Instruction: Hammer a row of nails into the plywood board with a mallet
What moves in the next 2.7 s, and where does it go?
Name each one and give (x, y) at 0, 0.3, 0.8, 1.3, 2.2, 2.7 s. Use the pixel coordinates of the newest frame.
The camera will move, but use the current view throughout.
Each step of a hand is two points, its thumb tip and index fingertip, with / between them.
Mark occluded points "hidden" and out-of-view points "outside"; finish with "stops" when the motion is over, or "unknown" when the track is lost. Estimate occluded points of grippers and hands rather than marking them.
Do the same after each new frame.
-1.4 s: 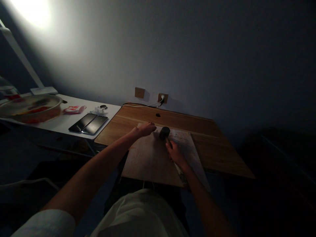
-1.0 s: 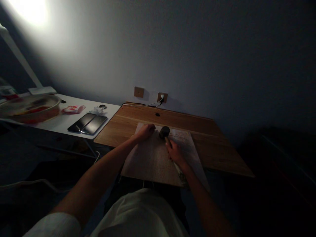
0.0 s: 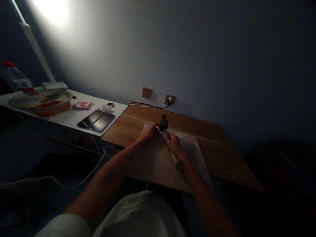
black rubber mallet with white handle: (169, 143) (173, 146) (178, 152) (177, 153) (164, 142) (187, 159)
left hand: (156, 133)/(160, 128) (157, 133)/(159, 128) (164, 142)/(166, 144) (152, 131)/(155, 128) stops
right hand: (164, 135)/(164, 138) (168, 138)/(168, 141) (172, 146)/(172, 148) (172, 147)/(172, 149) (158, 135)/(159, 138) (187, 147)/(184, 151)

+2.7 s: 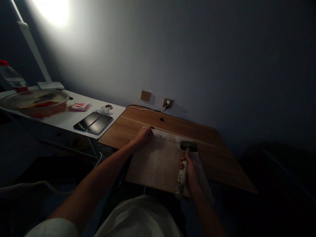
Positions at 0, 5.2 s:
black rubber mallet with white handle: (185, 163) (178, 161)
left hand: (150, 136)/(154, 130) (144, 178)/(148, 166)
right hand: (186, 151)/(182, 154) (201, 184)/(195, 178)

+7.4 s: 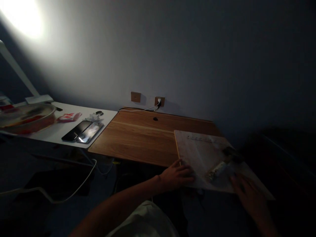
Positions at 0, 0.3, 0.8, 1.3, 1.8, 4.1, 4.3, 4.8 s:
plywood board: (212, 159) (195, 158) (160, 158) (159, 161) stops
left hand: (187, 182)/(193, 180) (164, 180)/(170, 177) (120, 184)/(130, 180) (129, 168)/(136, 160) (148, 140)/(150, 135) (144, 137)/(149, 134) stops
right hand: (234, 183)/(230, 174) (216, 186)/(212, 176) (178, 185)/(179, 173) (164, 168)/(162, 158) (169, 166)/(168, 160) (171, 139)/(169, 139) (169, 138)/(168, 139) (169, 137)/(165, 136)

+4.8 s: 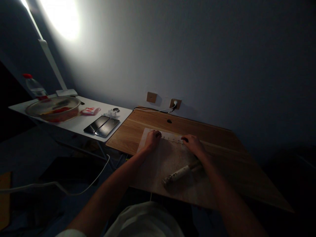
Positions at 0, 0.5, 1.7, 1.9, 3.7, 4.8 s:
bunch of small nails: (172, 140) (172, 140) (166, 137) (165, 136) (172, 141) (174, 147)
left hand: (159, 136)/(161, 136) (161, 138)/(165, 137) (164, 138)/(165, 137) (163, 137)/(165, 136) (174, 140)/(171, 144) (178, 153)/(177, 150)
right hand: (184, 141)/(180, 140) (178, 141)/(175, 141) (171, 138)/(167, 137) (169, 139)/(165, 138) (178, 134)/(174, 132) (213, 166)/(210, 161)

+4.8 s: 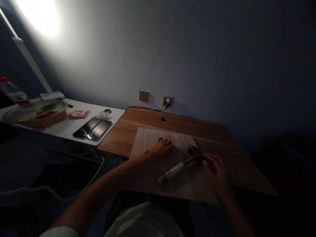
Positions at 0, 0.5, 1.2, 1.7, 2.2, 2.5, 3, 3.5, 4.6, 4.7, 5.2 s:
plywood board: (166, 161) (166, 161) (166, 161) (151, 155) (133, 148) (133, 148) (134, 148) (148, 152) (166, 160) stops
bunch of small nails: (169, 145) (138, 137) (138, 137) (138, 137) (138, 137) (138, 137) (138, 137) (138, 137) (138, 137) (138, 137) hidden
left hand: (172, 151)/(171, 148) (161, 167)/(163, 161) (153, 151)/(151, 156) (144, 141)/(144, 137) (130, 139)/(129, 131) (127, 139)/(126, 131) (131, 141)/(129, 130) (144, 147)/(146, 136) (166, 156)/(170, 147) (170, 155)/(173, 147) (177, 155)/(182, 149)
right hand: (205, 161)/(203, 157) (207, 174)/(207, 172) (200, 175)/(200, 173) (185, 167)/(185, 164) (165, 163)/(164, 159) (164, 163)/(163, 158) (166, 163)/(165, 158) (183, 169)/(181, 164) (196, 178)/(194, 167) (186, 175)/(184, 162) (188, 163)/(184, 163)

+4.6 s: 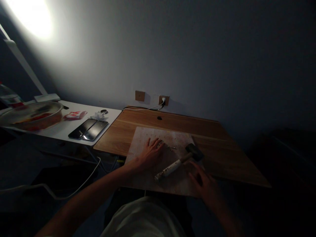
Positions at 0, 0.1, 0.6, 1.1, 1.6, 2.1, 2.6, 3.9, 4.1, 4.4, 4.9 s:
black rubber mallet with white handle: (181, 161) (181, 161) (184, 162) (195, 167) (198, 165) (201, 164) (200, 163) (196, 153) (194, 152) stops
left hand: (162, 153)/(165, 145) (166, 152)/(168, 144) (173, 152)/(177, 146) (174, 146)/(176, 145) (183, 137)/(184, 136) (180, 137)/(183, 136) (179, 139)/(182, 138) (180, 139)/(185, 133) stops
right hand: (190, 173)/(189, 162) (181, 170)/(179, 159) (183, 159)/(179, 159) (192, 161)/(196, 152) unknown

